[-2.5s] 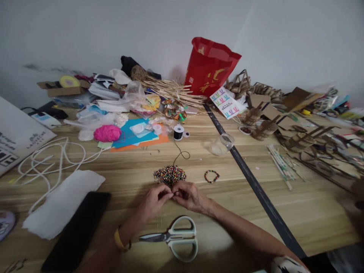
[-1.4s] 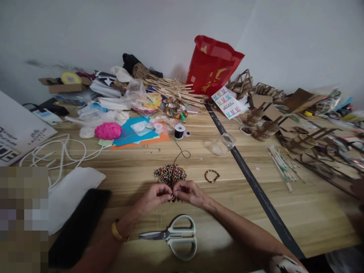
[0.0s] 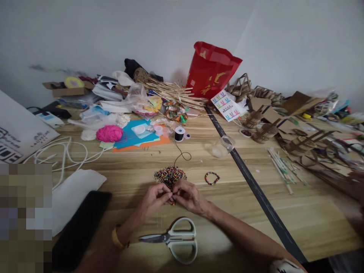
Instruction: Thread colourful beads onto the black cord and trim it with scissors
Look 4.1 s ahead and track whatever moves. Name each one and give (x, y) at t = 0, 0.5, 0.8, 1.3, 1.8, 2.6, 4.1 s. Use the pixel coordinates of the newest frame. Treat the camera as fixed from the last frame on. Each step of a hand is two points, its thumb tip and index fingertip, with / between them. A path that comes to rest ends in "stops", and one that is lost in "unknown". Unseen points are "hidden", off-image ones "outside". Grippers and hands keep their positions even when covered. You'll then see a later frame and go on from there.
right hand: (173, 197)/(174, 196) (173, 197)/(173, 199) (173, 196)/(173, 200) (174, 196)/(174, 198) (174, 196)/(175, 199) (175, 193)/(177, 194) (179, 186)/(180, 187)

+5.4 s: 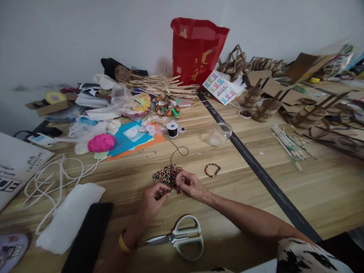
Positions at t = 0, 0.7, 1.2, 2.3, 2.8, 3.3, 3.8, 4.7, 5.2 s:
black cord strung with colourful beads: (164, 193) (169, 198) (171, 200) (173, 199) (171, 200) stops
right hand: (175, 183)/(177, 183) (174, 183)/(177, 184) (175, 183)/(177, 184) (172, 184)/(175, 186) (172, 186)/(174, 187) (172, 189)/(174, 190) (171, 190)/(172, 186) (171, 188)/(174, 189) (170, 189)/(174, 189)

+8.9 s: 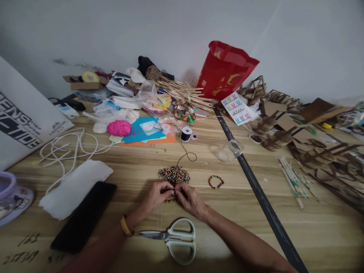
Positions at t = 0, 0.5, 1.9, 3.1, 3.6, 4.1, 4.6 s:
black cord strung with colourful beads: (171, 200) (172, 199) (174, 193) stops
left hand: (173, 192)/(175, 193) (174, 186)/(175, 186) (170, 182)/(172, 179) (173, 189)/(172, 192) (173, 187)/(171, 188) (168, 180)/(168, 179) (175, 187)/(174, 185)
right hand: (176, 191)/(175, 194) (180, 183)/(180, 186) (183, 181)/(182, 183) (185, 185)/(184, 186) (186, 182)/(186, 183) (184, 181)/(184, 184) (182, 185)/(181, 187)

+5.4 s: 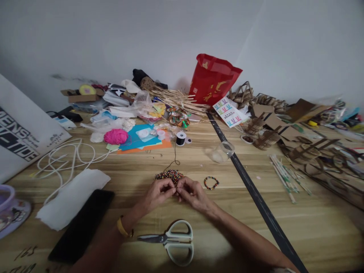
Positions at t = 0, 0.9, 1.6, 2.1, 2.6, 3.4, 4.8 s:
left hand: (179, 190)/(175, 195) (165, 180)/(166, 176) (174, 191)/(176, 190) (171, 189)/(172, 191) (166, 181)/(165, 183) (180, 199)/(177, 202) (174, 185)/(175, 193)

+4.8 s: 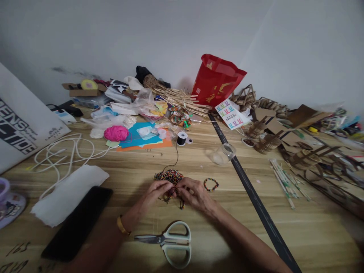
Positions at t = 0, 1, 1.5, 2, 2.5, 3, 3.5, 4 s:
black cord strung with colourful beads: (172, 197) (177, 197) (173, 193) (174, 190) (173, 188) (175, 194) (176, 191) (177, 194)
left hand: (174, 185)/(175, 193) (174, 191)/(174, 195) (165, 180)/(164, 183) (164, 177)/(162, 178) (163, 176)/(162, 179) (168, 184)/(168, 189) stops
right hand: (179, 189)/(176, 193) (177, 191)/(175, 189) (180, 199)/(178, 202) (184, 192)/(182, 195) (187, 185)/(187, 187) (186, 187)/(188, 190) (185, 188)/(186, 191) (185, 184)/(188, 185)

